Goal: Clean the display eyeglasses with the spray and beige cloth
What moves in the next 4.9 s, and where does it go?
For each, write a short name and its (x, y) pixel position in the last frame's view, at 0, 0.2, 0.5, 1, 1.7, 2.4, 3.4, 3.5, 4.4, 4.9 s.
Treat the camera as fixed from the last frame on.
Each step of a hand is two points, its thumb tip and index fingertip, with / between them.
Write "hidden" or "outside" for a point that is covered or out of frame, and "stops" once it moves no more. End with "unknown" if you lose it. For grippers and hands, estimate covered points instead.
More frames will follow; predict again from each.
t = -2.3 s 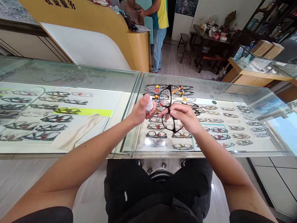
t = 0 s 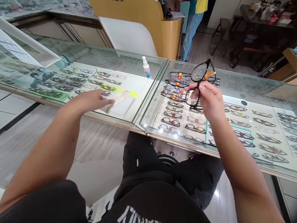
black-framed eyeglasses: (199, 84) (199, 84) (199, 85) (198, 84) (206, 81) (191, 88) (185, 93) (185, 93) (184, 95) (187, 94)
beige cleaning cloth: (116, 100) (113, 100) (105, 90) (100, 90) (178, 69) (179, 78) (180, 84) (182, 84) (180, 86) (183, 85)
left hand: (115, 99)/(106, 93) (110, 106)/(99, 105) (106, 94)/(95, 88) (96, 81)/(90, 88) (170, 75)/(174, 61) (180, 74)/(181, 74) (187, 83)/(184, 90) (187, 84)/(184, 91) (183, 78)/(178, 88) (186, 95)/(181, 86)
right hand: (198, 85)/(194, 92) (199, 86)/(193, 91) (198, 86)/(192, 92) (198, 86)/(194, 96) (205, 81)/(197, 88) (188, 89)/(186, 98) (183, 96)/(184, 104) (183, 96)/(183, 104) (182, 98)/(180, 105) (186, 97)/(182, 106)

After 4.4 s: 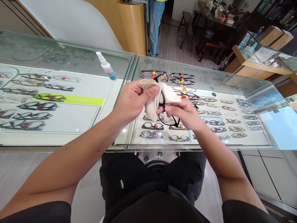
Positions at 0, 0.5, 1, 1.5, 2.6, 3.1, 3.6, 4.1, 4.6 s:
black-framed eyeglasses: (164, 104) (168, 103) (169, 104) hidden outside (177, 5) outside outside outside
beige cleaning cloth: (158, 96) (161, 94) (160, 95) hidden outside outside outside outside outside
left hand: (159, 86)/(156, 96) (166, 105)/(158, 93) (158, 87)/(151, 98) unknown

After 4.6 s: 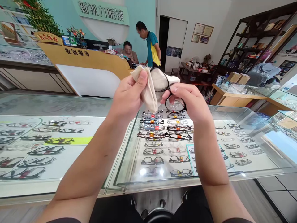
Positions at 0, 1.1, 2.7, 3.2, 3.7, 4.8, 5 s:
black-framed eyeglasses: (168, 89) (165, 81) (166, 83) (167, 84) (169, 80) (170, 78) (169, 78)
beige cleaning cloth: (151, 87) (160, 105) (164, 103) (164, 103) (164, 102) (164, 101) (166, 100)
left hand: (147, 69)/(152, 82) (171, 100)/(163, 101) (174, 102)/(167, 99) (174, 103)/(167, 99) (175, 101)/(165, 99) (166, 90)/(165, 97) (174, 99)/(169, 90)
right hand: (168, 87)/(164, 101) (165, 81)/(155, 85) unknown

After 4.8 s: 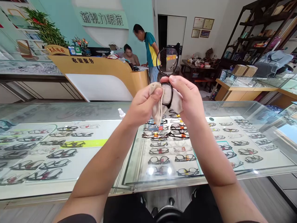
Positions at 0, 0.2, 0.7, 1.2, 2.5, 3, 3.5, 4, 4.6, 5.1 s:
black-framed eyeglasses: (168, 77) (167, 77) (168, 77) (165, 78) (174, 97) (176, 98) (172, 84) (160, 66) (165, 68) (167, 70)
beige cleaning cloth: (163, 101) (165, 100) (164, 100) (161, 101) (132, 134) stops
left hand: (164, 90)/(165, 97) (173, 98)/(168, 89) (169, 95)/(168, 95) (157, 81)/(164, 87) (140, 102)/(130, 101) (171, 112)/(161, 77) (164, 100)/(148, 68) (155, 87)/(132, 58) (154, 88)/(137, 64) (155, 89)/(137, 66)
right hand: (168, 73)/(162, 81) (168, 74)/(163, 81) (169, 72)/(162, 81) (163, 76)/(158, 84) (172, 93)/(176, 104) (175, 93)/(178, 104) (183, 78)/(182, 83) (178, 86)/(191, 62) (181, 84)/(194, 62) (184, 83)/(192, 62)

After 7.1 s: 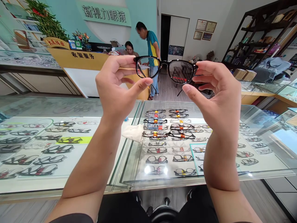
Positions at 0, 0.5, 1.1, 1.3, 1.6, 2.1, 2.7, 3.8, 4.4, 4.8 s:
black-framed eyeglasses: (165, 68) (168, 68) (168, 70) (167, 70) (167, 70) (169, 70) (172, 70) (168, 69) (164, 63) (168, 69)
left hand: (154, 87)/(137, 60) (159, 87)/(138, 65) (162, 87)/(137, 63) (163, 92)/(135, 62) (163, 90)/(137, 64) (164, 90)/(140, 66) (162, 88)/(146, 68) (163, 85)/(139, 66) (152, 98)/(121, 51) (158, 108)/(124, 54)
right hand: (183, 86)/(192, 66) (182, 85)/(194, 65) (181, 86)/(190, 69) (182, 85)/(189, 69) (184, 86)/(189, 67) (186, 85)/(192, 66) (188, 83)/(197, 58) (184, 85)/(189, 66) (196, 78)/(198, 53) (209, 68)/(198, 63)

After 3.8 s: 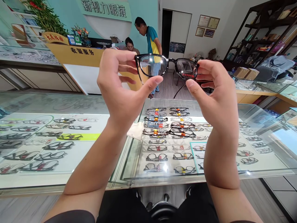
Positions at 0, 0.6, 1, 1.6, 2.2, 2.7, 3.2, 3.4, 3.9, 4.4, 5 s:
black-framed eyeglasses: (171, 66) (167, 59) (170, 65) (167, 68) (176, 70) (176, 69) (179, 84) (180, 87) (179, 90) (175, 90) (167, 78)
left hand: (166, 82)/(140, 61) (154, 96)/(122, 45) (160, 106)/(125, 48) (148, 104)/(128, 53) (165, 92)/(135, 55) (160, 89)/(138, 56) (169, 98)/(157, 66) (171, 102)/(163, 70) (173, 103)/(163, 70) (166, 100)/(157, 65) (168, 85)/(166, 89)
right hand: (187, 82)/(192, 63) (200, 75)/(203, 48) (214, 65)/(202, 60) (210, 64)/(205, 71) (203, 66)/(199, 68) (210, 66)/(201, 63) (196, 76)/(191, 74) (183, 87)/(183, 90) (180, 89)/(179, 95) (176, 91)/(174, 96) (169, 85)/(166, 86)

